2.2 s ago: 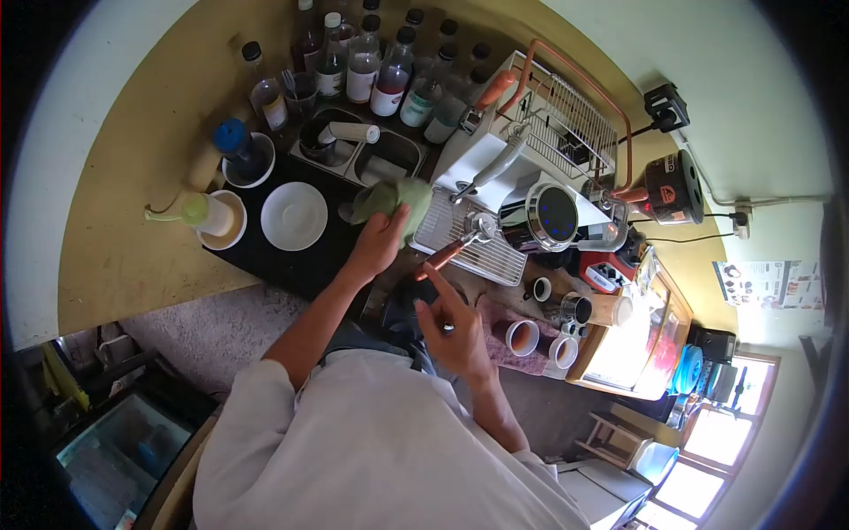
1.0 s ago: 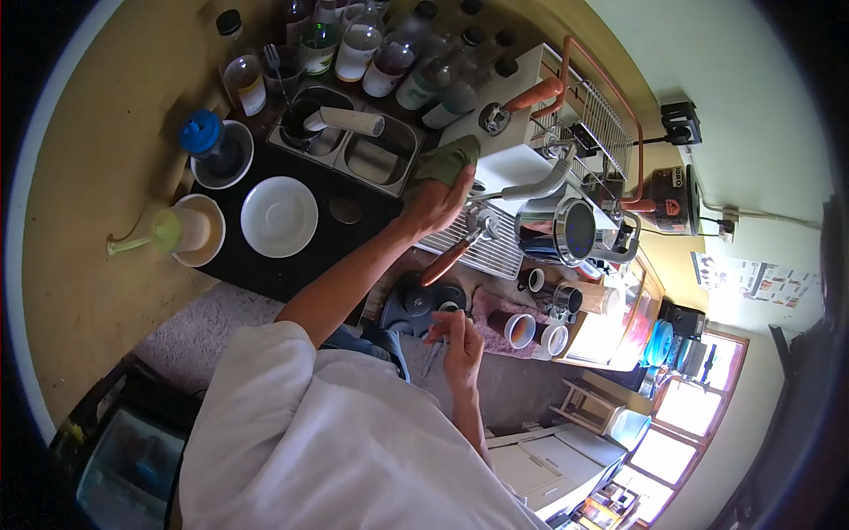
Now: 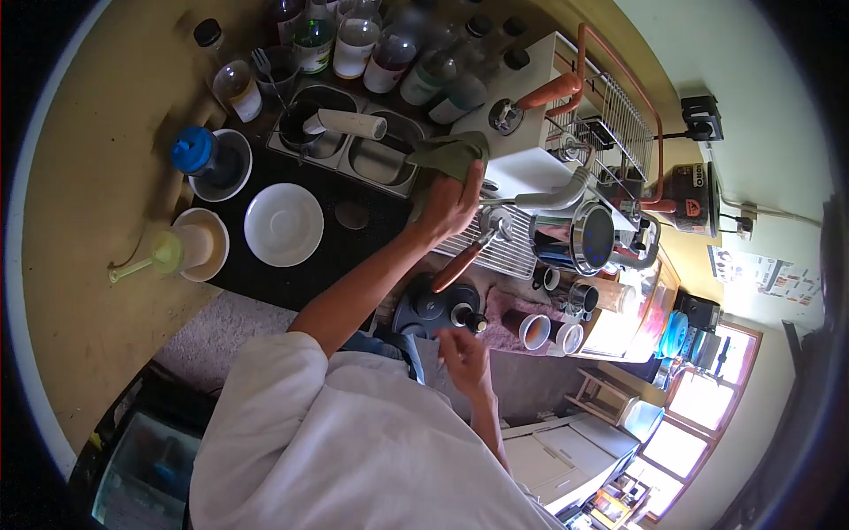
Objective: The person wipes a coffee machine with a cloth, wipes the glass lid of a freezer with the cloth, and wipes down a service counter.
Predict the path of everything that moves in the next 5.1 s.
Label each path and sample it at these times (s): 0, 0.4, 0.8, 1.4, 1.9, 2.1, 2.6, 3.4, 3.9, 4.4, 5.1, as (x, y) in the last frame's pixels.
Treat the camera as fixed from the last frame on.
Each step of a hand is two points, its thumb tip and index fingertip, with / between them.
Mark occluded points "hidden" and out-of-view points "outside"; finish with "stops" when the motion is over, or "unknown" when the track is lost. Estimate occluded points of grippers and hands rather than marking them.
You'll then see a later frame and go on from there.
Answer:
green cloth: (451, 156) (443, 150) (450, 165) (448, 169) (453, 170) (446, 163) (458, 172) (457, 170) (448, 219) (459, 267) (465, 306)
left hand: (482, 168)/(480, 171) (474, 150)/(470, 165) (476, 162)/(475, 162) (473, 173)/(468, 170) (484, 174)/(483, 171) (478, 175)/(470, 171) (485, 182)/(482, 182) (474, 179)/(480, 180) (454, 246)/(457, 231) (427, 256)/(449, 216) (420, 273)/(434, 229)
right hand: (441, 337)/(437, 333) (439, 368)/(426, 378) (430, 375)/(421, 388) (429, 380)/(423, 395) (442, 370)/(435, 394) (447, 355)/(431, 367) (439, 302)/(430, 312) (458, 243)/(475, 210) (441, 270)/(474, 234) (487, 288)/(480, 268) (535, 317)/(521, 302)

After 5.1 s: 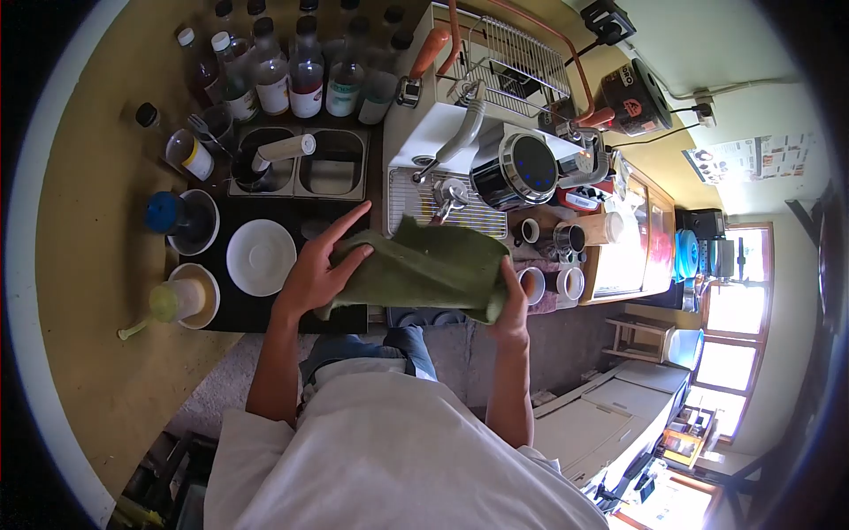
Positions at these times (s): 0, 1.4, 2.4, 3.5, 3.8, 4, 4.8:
green cloth: (424, 269) (555, 184) (565, 173) (556, 172) (550, 171) (538, 177) (543, 178)
left hand: (367, 249)/(367, 207) (400, 268)/(391, 250) (431, 291)/(415, 277) (423, 310)/(409, 296) (424, 309)/(411, 294) (420, 305)/(411, 288) (416, 277)/(408, 265)
right hand: (503, 262)/(485, 252) (576, 167)/(562, 157) (571, 170)/(552, 162) (570, 170)/(541, 167) (566, 170)/(539, 167) (554, 166)/(533, 159) (569, 165)/(540, 155)

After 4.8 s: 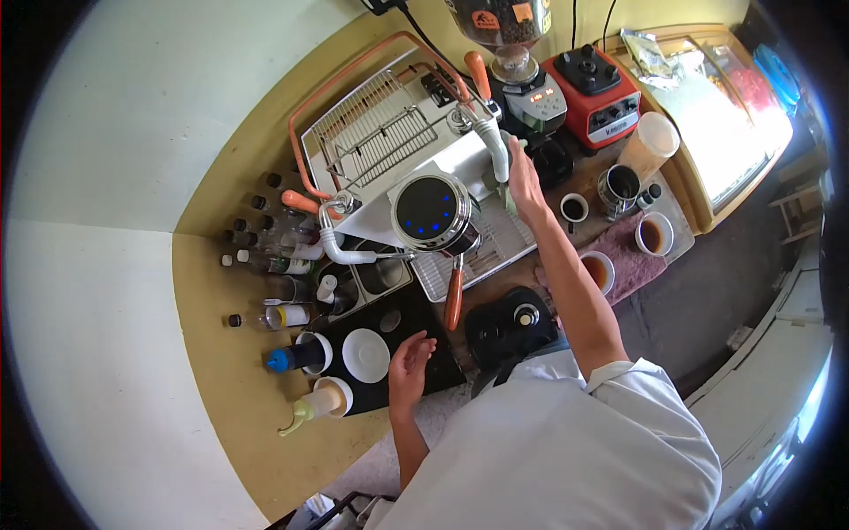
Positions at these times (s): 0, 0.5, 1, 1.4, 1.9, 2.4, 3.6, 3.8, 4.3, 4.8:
green cloth: (513, 166) (516, 160) (557, 158) (542, 238) (449, 291) (442, 380) (633, 370) (700, 353) (780, 189) (727, 165)
left hand: (426, 345)/(426, 333) (420, 334)/(422, 327) (409, 340)/(413, 332) (392, 364)/(397, 354) (398, 387)/(405, 374) (428, 403)/(389, 368) (604, 373)/(603, 352) (581, 363)/(572, 331) (432, 0)/(356, 29) (424, 36)/(364, 53)
right hand: (516, 136)/(500, 141) (517, 140)/(500, 158) (606, 151)/(573, 137) (565, 244)/(563, 211) (467, 292)/(460, 271) (456, 362)/(439, 370) (655, 398)/(650, 383) (724, 373)/(716, 367) (806, 179)/(790, 154) (748, 142)/(732, 133)

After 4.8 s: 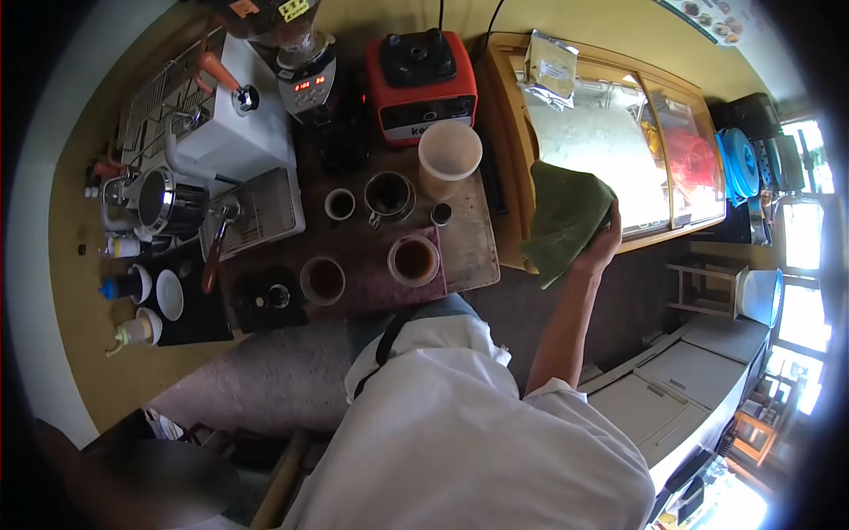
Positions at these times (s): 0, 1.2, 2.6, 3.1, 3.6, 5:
green cloth: (565, 216) (573, 200) (508, 307) (359, 371) (223, 376) (206, 321)
left hand: (62, 138)/(59, 137) (331, 315)/(336, 312) (467, 344)/(458, 296) (357, 375)/(375, 330) (195, 394)/(199, 377) (221, 312)/(218, 308)
right hand: (616, 202)/(595, 183) (555, 196)/(564, 189) (521, 310)/(507, 291) (373, 389)/(363, 370) (268, 365)/(266, 357) (320, 367)/(312, 361)

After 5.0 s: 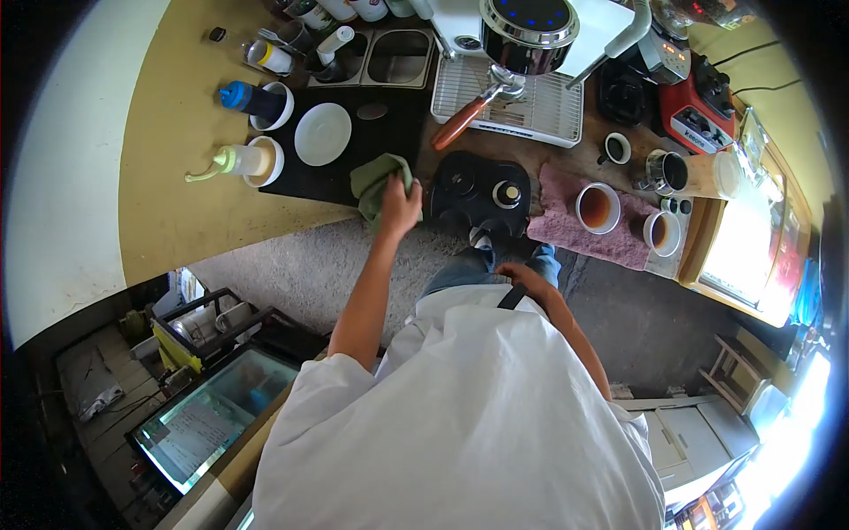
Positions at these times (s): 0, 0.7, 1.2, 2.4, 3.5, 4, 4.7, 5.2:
green cloth: (379, 183) (397, 192) (442, 249) (706, 331) (768, 269) (770, 269) (791, 219) (776, 291)
left hand: (416, 180)/(405, 174) (409, 204)/(406, 203) (439, 259)/(427, 246) (645, 305)/(630, 308) (706, 300)/(698, 301) (726, 248)/(723, 232) (719, 243)/(715, 222) (754, 272)/(760, 257)
right hand: (500, 288)/(491, 278) (544, 284)/(538, 276) (461, 262)/(453, 233) (727, 332)/(716, 316) (690, 303)/(686, 297) (738, 238)/(751, 238) (768, 195)/(774, 186) (752, 272)/(762, 256)

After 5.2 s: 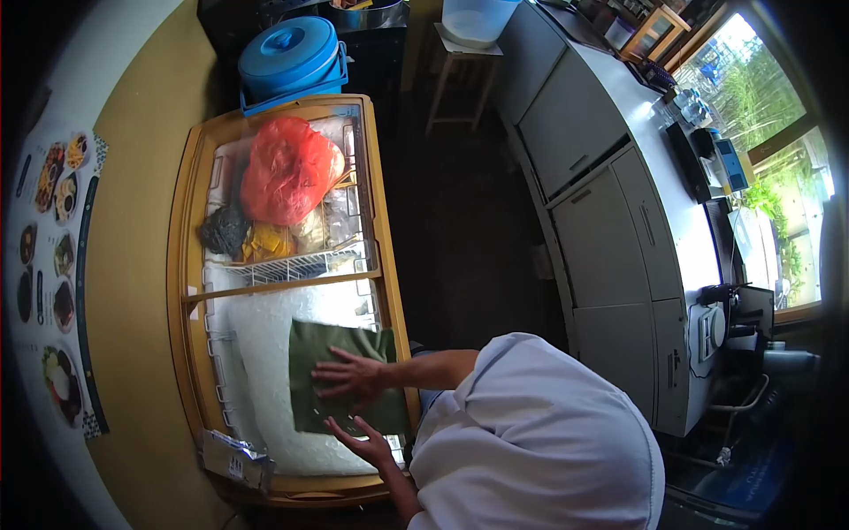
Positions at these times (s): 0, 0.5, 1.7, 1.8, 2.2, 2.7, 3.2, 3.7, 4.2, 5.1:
green cloth: (345, 378) (363, 444) (287, 392) (271, 381) (351, 525) outside outside outside outside outside
left hand: (355, 420)/(329, 418) (400, 500)/(395, 495) (404, 479)/(405, 473) (402, 480)/(403, 473) (395, 483)/(392, 483) outside outside outside outside outside
right hand: (356, 414)/(320, 396) (384, 444)/(351, 439) (311, 381)/(287, 372) (283, 369)/(268, 354) (379, 475)/(363, 480) (447, 528)/outside outside outside outside outside

